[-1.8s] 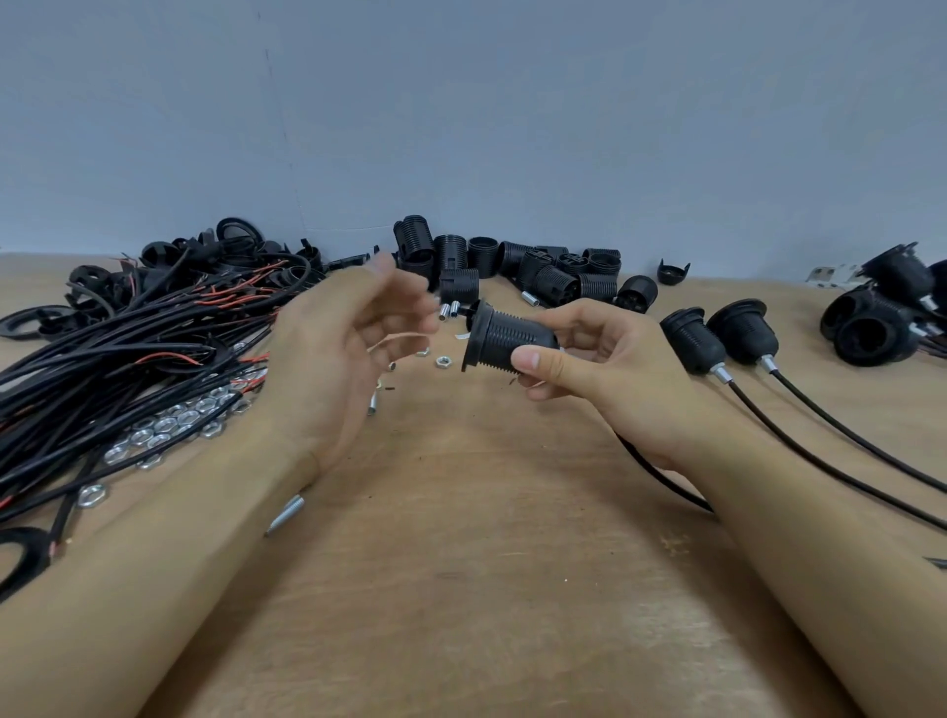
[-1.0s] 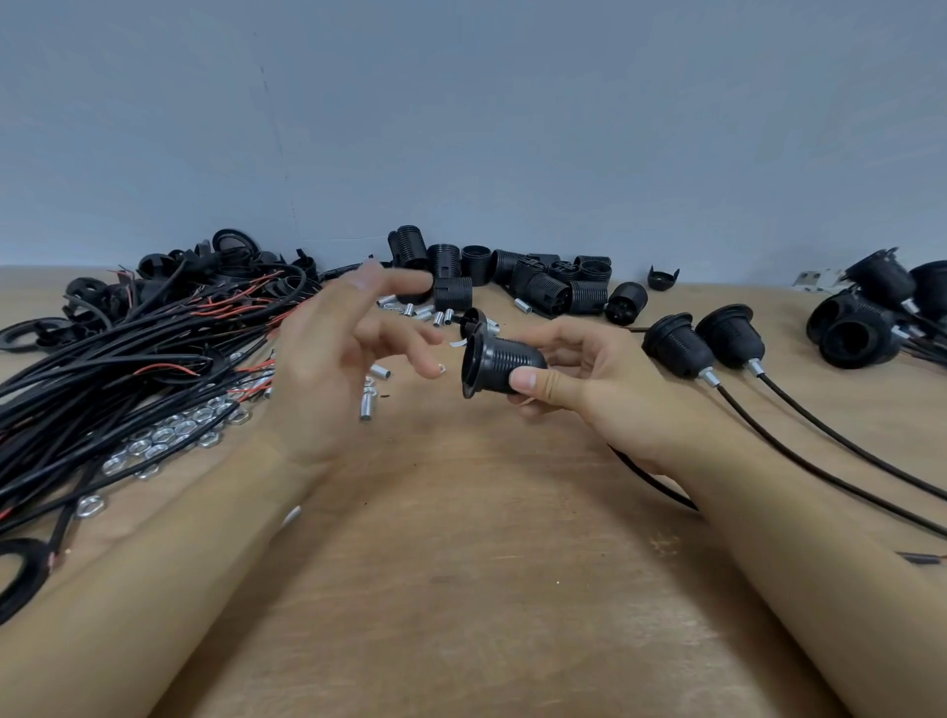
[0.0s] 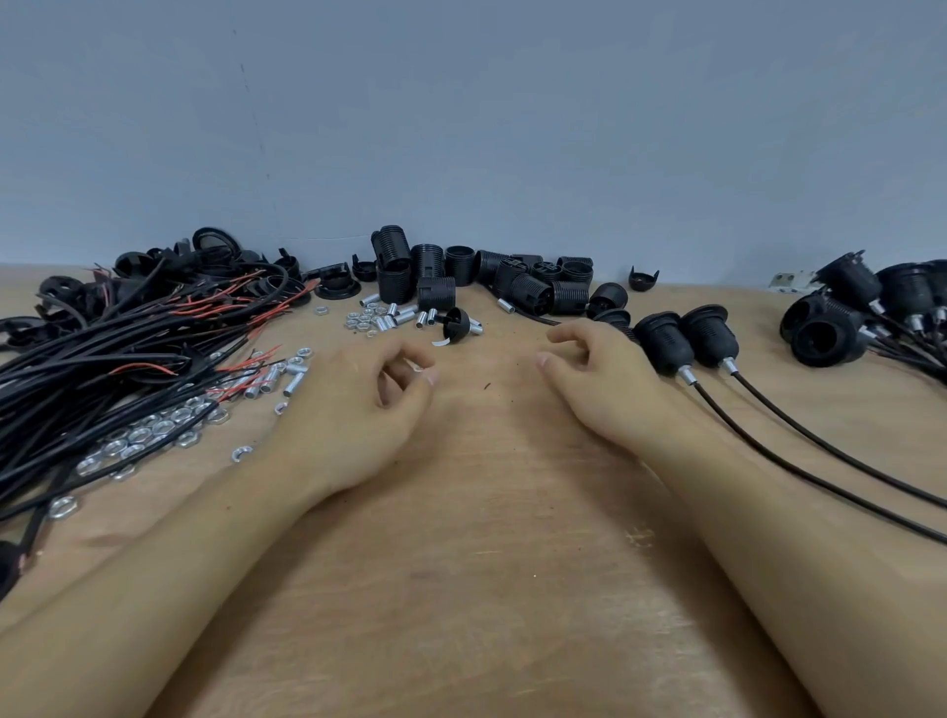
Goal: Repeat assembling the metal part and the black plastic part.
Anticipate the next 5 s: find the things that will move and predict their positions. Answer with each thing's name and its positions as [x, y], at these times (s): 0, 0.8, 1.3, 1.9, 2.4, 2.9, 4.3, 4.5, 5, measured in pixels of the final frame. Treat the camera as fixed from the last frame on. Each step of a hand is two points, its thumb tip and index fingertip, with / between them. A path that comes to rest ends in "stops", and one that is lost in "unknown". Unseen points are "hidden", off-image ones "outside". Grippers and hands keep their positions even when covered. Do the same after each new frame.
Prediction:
black lamp socket with cable: [617, 321] [605, 361] [618, 363] [634, 366] stops
threaded metal tube: hidden hidden hidden hidden [378, 402] [455, 368] [474, 350] [468, 350] [457, 345]
small metal nut: hidden [350, 381] hidden hidden [384, 389] hidden [454, 349] [453, 349] [446, 343]
left hand: [432, 371]/[437, 369] [366, 380]/[346, 378] [361, 372]/[365, 367] [368, 377]/[371, 388] [373, 376]/[395, 371] [449, 360]/[433, 354] [451, 358]/[449, 337] [446, 356]/[446, 341] [429, 338]/[452, 349]
right hand: [538, 351]/[546, 330] [498, 370]/[495, 365] [554, 335]/[548, 349] [516, 347]/[510, 361] [510, 352]/[501, 366] [466, 377]/[453, 367] [479, 356]/[478, 340] [474, 356]/[472, 342] [474, 348]/[469, 338]

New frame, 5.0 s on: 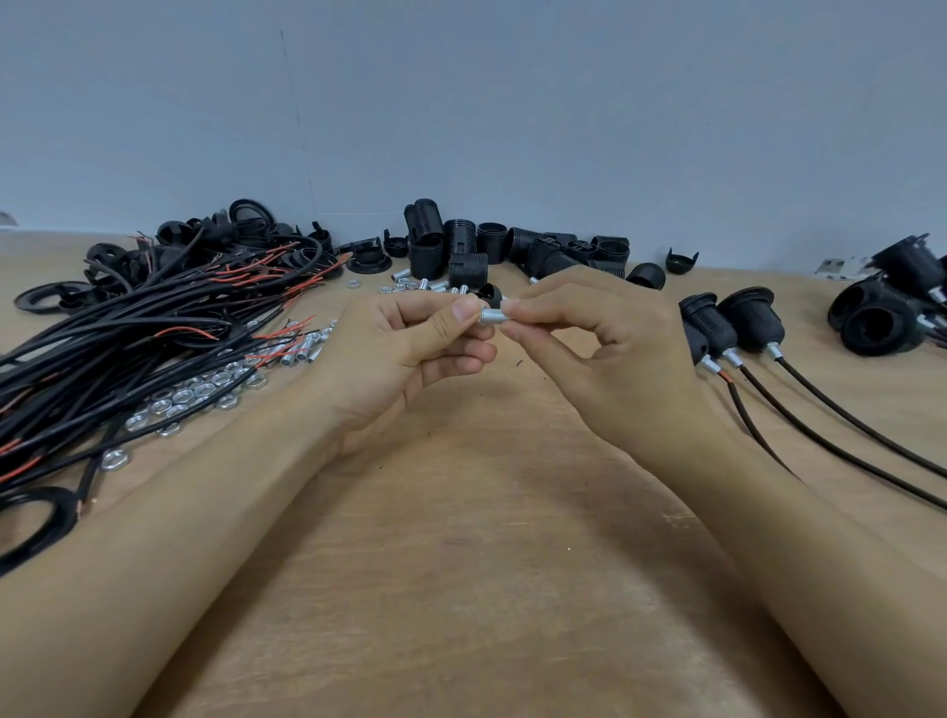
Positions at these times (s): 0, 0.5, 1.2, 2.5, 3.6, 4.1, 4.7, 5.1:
threaded metal tube: [496, 315] [504, 321] [509, 317] [502, 348] stops
small metal nut: [484, 314] [488, 321] [502, 317] [498, 348] stops
left hand: [468, 307]/[489, 320] [481, 336]/[494, 310] [429, 335]/[465, 264] [496, 354]/[505, 347] [504, 360]/[492, 341] [505, 367]/[495, 352] [357, 341]/[343, 321] [308, 332]/[343, 317]
right hand: [513, 318]/[508, 309] [512, 326]/[504, 313] [517, 319]/[515, 313] [509, 349]/[499, 341] [503, 341]/[496, 360] [504, 334]/[510, 388] [504, 344]/[505, 376] [503, 348]/[505, 379]

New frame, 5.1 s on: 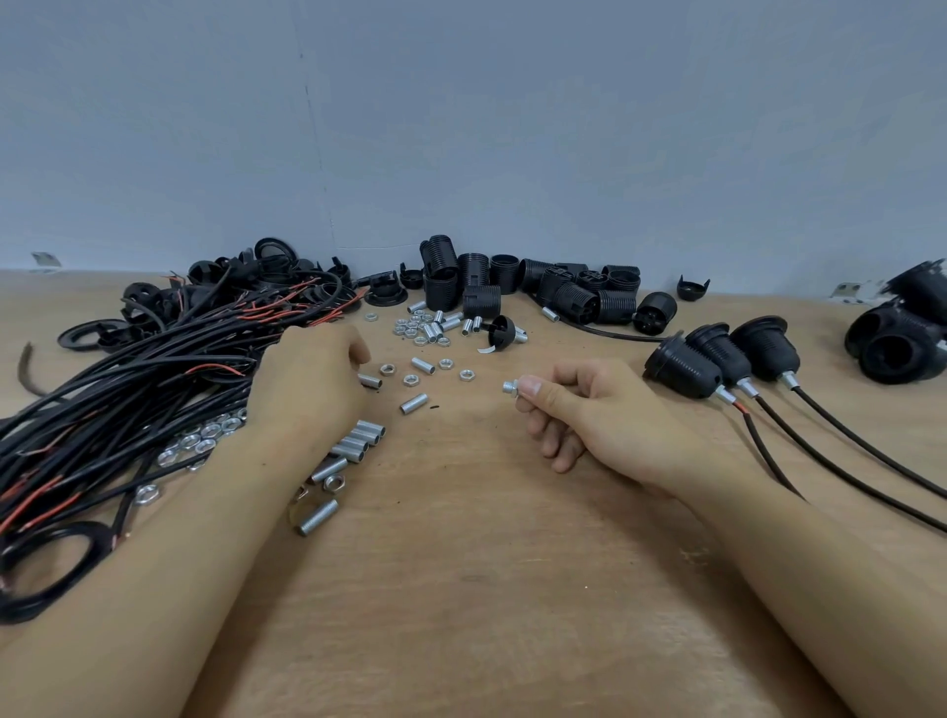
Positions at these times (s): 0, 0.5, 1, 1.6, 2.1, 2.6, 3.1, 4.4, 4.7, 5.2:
threaded metal tube: [512, 386] [510, 391] [511, 391] [541, 356] [535, 369] [534, 371] [540, 371] [546, 373] [545, 372] [559, 355]
small metal nut: [509, 386] [509, 391] [510, 391] [538, 356] [532, 369] [532, 371] [539, 371] [543, 373] [542, 372] [556, 355]
black plastic cap with prongs: hidden hidden hidden [507, 362] [512, 371] [513, 372] [522, 375] [528, 376] [527, 376] [538, 350]
left hand: [329, 367]/[362, 350] [382, 305]/[393, 307] [387, 286]/[389, 261] [493, 344]/[512, 346] [507, 361]/[506, 342] [513, 374]/[505, 344] [520, 370]/[517, 352] [531, 381]/[517, 348] [531, 379]/[517, 348] [496, 341]/[480, 297]
right hand: [517, 382]/[519, 413] [513, 385]/[517, 416] [515, 384]/[520, 416] [549, 364]/[541, 351] [541, 371]/[537, 365] [542, 369]/[544, 381] [547, 357]/[557, 387] [547, 355]/[563, 395] [549, 352]/[556, 389] [556, 334]/[562, 387]

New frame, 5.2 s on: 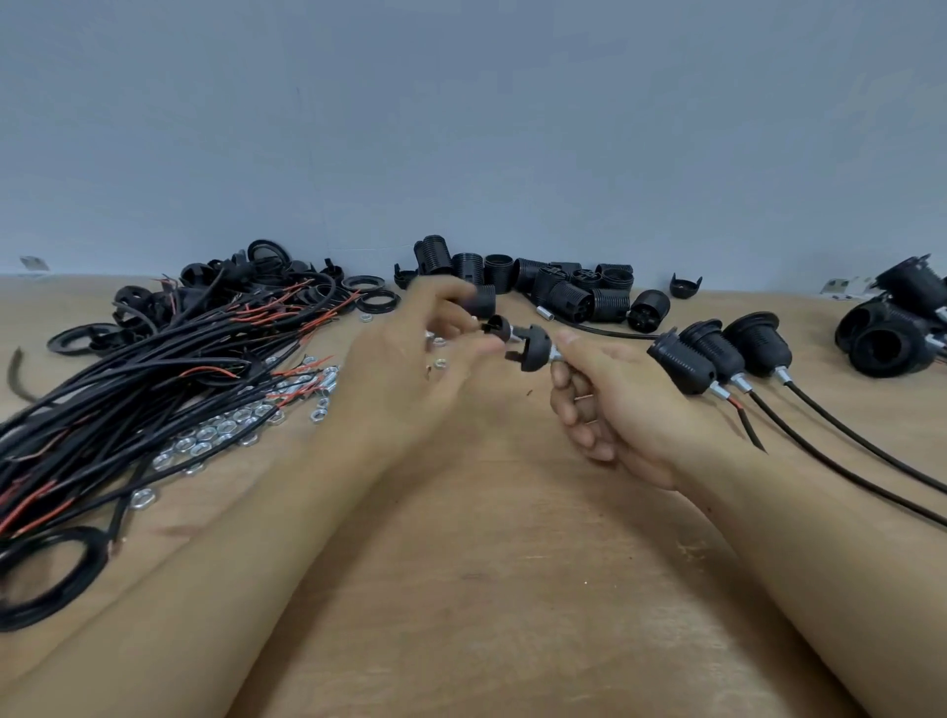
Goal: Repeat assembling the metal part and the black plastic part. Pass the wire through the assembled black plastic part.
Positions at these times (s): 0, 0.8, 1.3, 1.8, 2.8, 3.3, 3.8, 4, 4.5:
threaded metal tube: [555, 352] [558, 357] [613, 306] [609, 309] [584, 334] [571, 348] [564, 329] [558, 337] [614, 308]
small metal nut: [552, 352] [555, 357] hidden hidden hidden [565, 348] [555, 331] [550, 337] hidden
black plastic cap with prongs: [534, 348] [539, 355] [604, 289] [596, 289] [562, 329] [542, 350] [535, 334] [531, 340] [591, 306]
black cable with red and black leads: hidden hidden [588, 350] [656, 382] [378, 503] [373, 503] [377, 510] [375, 503] [481, 367]
left hand: [493, 339]/[476, 296] [275, 263]/[291, 256] [563, 397]/[580, 401] [511, 331]/[524, 341] [500, 337]/[518, 311] [501, 346]/[513, 341] [506, 335]/[484, 313] [496, 347]/[496, 345] [499, 369]/[504, 399]
right hand: [552, 331]/[558, 384] [556, 339]/[552, 383] [617, 297]/[608, 328] [604, 299]/[609, 334] [582, 361]/[561, 356] [568, 363]/[557, 345] [564, 340]/[557, 330] [554, 344]/[551, 339] [609, 306]/[613, 314]

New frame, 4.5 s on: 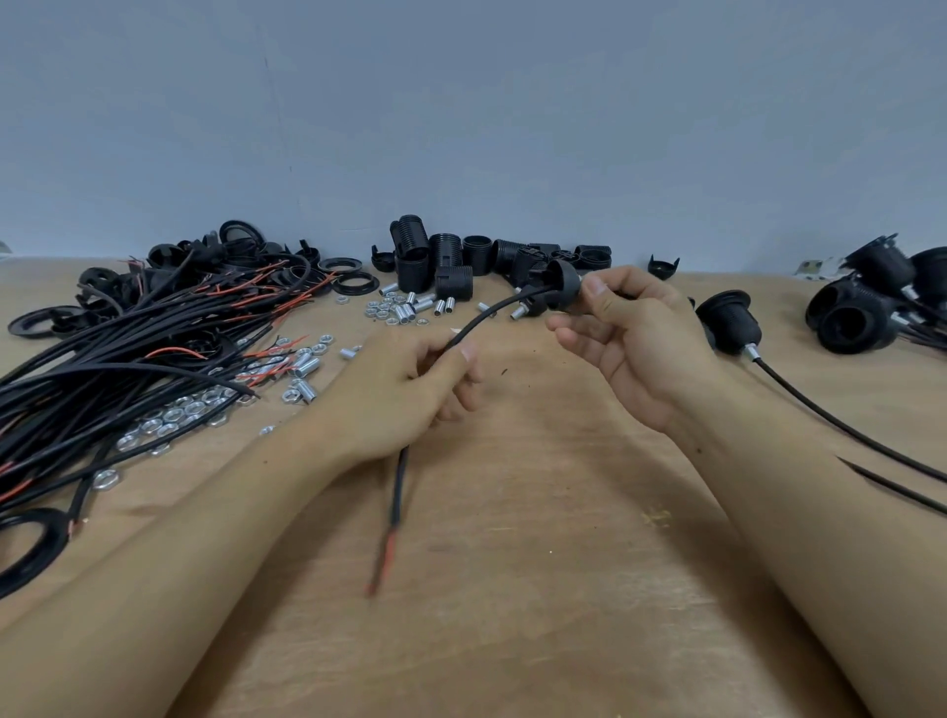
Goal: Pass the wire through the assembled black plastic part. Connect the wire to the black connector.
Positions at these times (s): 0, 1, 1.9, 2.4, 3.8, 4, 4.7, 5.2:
threaded metal tube: [583, 284] hidden hidden hidden [600, 452] [601, 452] [602, 449] [606, 439]
black plastic cap with prongs: [561, 283] [612, 259] [605, 365] [601, 425] [575, 440] [575, 439] [576, 436] [586, 422]
black cable with red and black leads: [451, 345] [542, 283] [488, 385] [512, 362] [578, 418] [577, 417] [564, 402] [585, 398]
black cylindrical connector: [453, 283] [453, 283] [453, 283] [453, 283] [453, 283] [453, 283] [478, 302] [488, 256]
left hand: [470, 347]/[475, 377] [454, 326]/[463, 345] [465, 378]/[467, 389] [439, 340]/[430, 365] [448, 302]/[449, 307] [447, 286]/[460, 257] [448, 306]/[461, 277] [509, 261]/[490, 259]
right hand: [578, 283]/[582, 290] [628, 247]/[631, 244] [484, 387]/[486, 390] [533, 361]/[521, 366] [510, 318]/[511, 336] [512, 319]/[511, 337] [525, 312]/[520, 331] [556, 299]/[551, 308]

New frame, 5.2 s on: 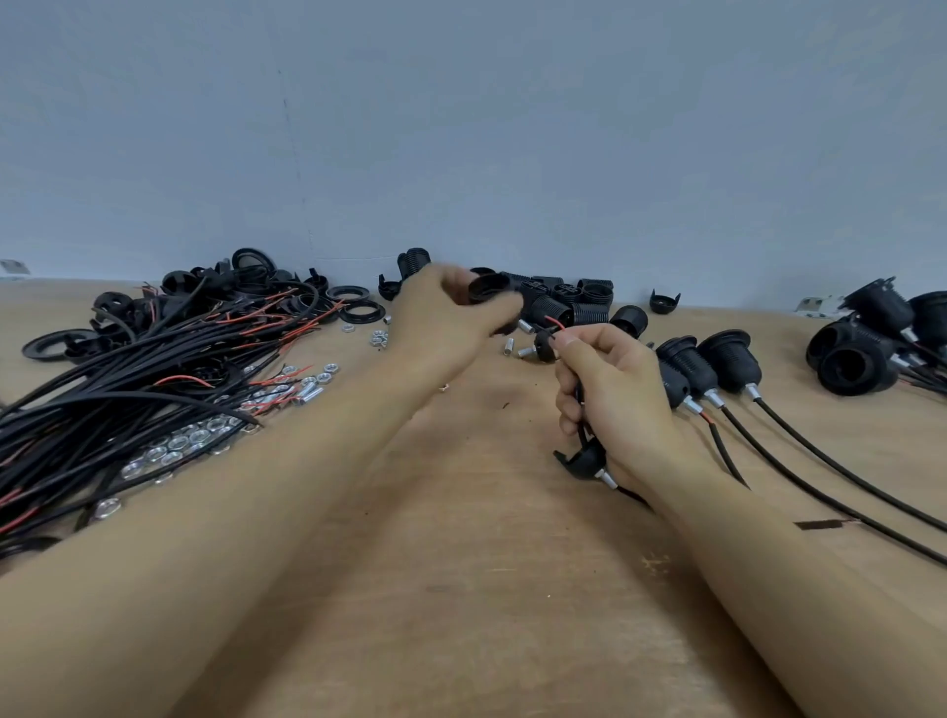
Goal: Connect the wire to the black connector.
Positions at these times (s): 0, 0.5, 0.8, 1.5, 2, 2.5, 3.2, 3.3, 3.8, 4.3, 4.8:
black plastic cap with prongs: [586, 460] [546, 480] [534, 475] hidden hidden hidden [531, 482] hidden hidden hidden [546, 473]
black cable with red and black leads: [586, 437] [530, 390] [530, 405] [532, 404] [530, 404] [528, 406] [526, 400] [525, 397] [525, 412] [525, 410] [531, 400]
black cylindrical connector: [493, 293] [436, 379] [449, 380] stops
left hand: [513, 299]/[494, 296] [438, 342]/[449, 375] [445, 341]/[451, 377] [452, 342]/[457, 379] [450, 347]/[449, 384] [452, 349]/[474, 382] [444, 338]/[462, 393] [442, 335]/[456, 388] [445, 340]/[458, 384] [442, 341]/[447, 388] [484, 344]/[488, 364]
right hand: [558, 337]/[553, 346] [485, 365]/[484, 373] [480, 379]/[473, 381] [482, 375]/[485, 380] [484, 374]/[489, 387] [471, 380]/[476, 393] [473, 374]/[477, 393] [483, 360]/[471, 397] [477, 381]/[477, 385] [477, 384]/[482, 389] [486, 383]/[489, 388]

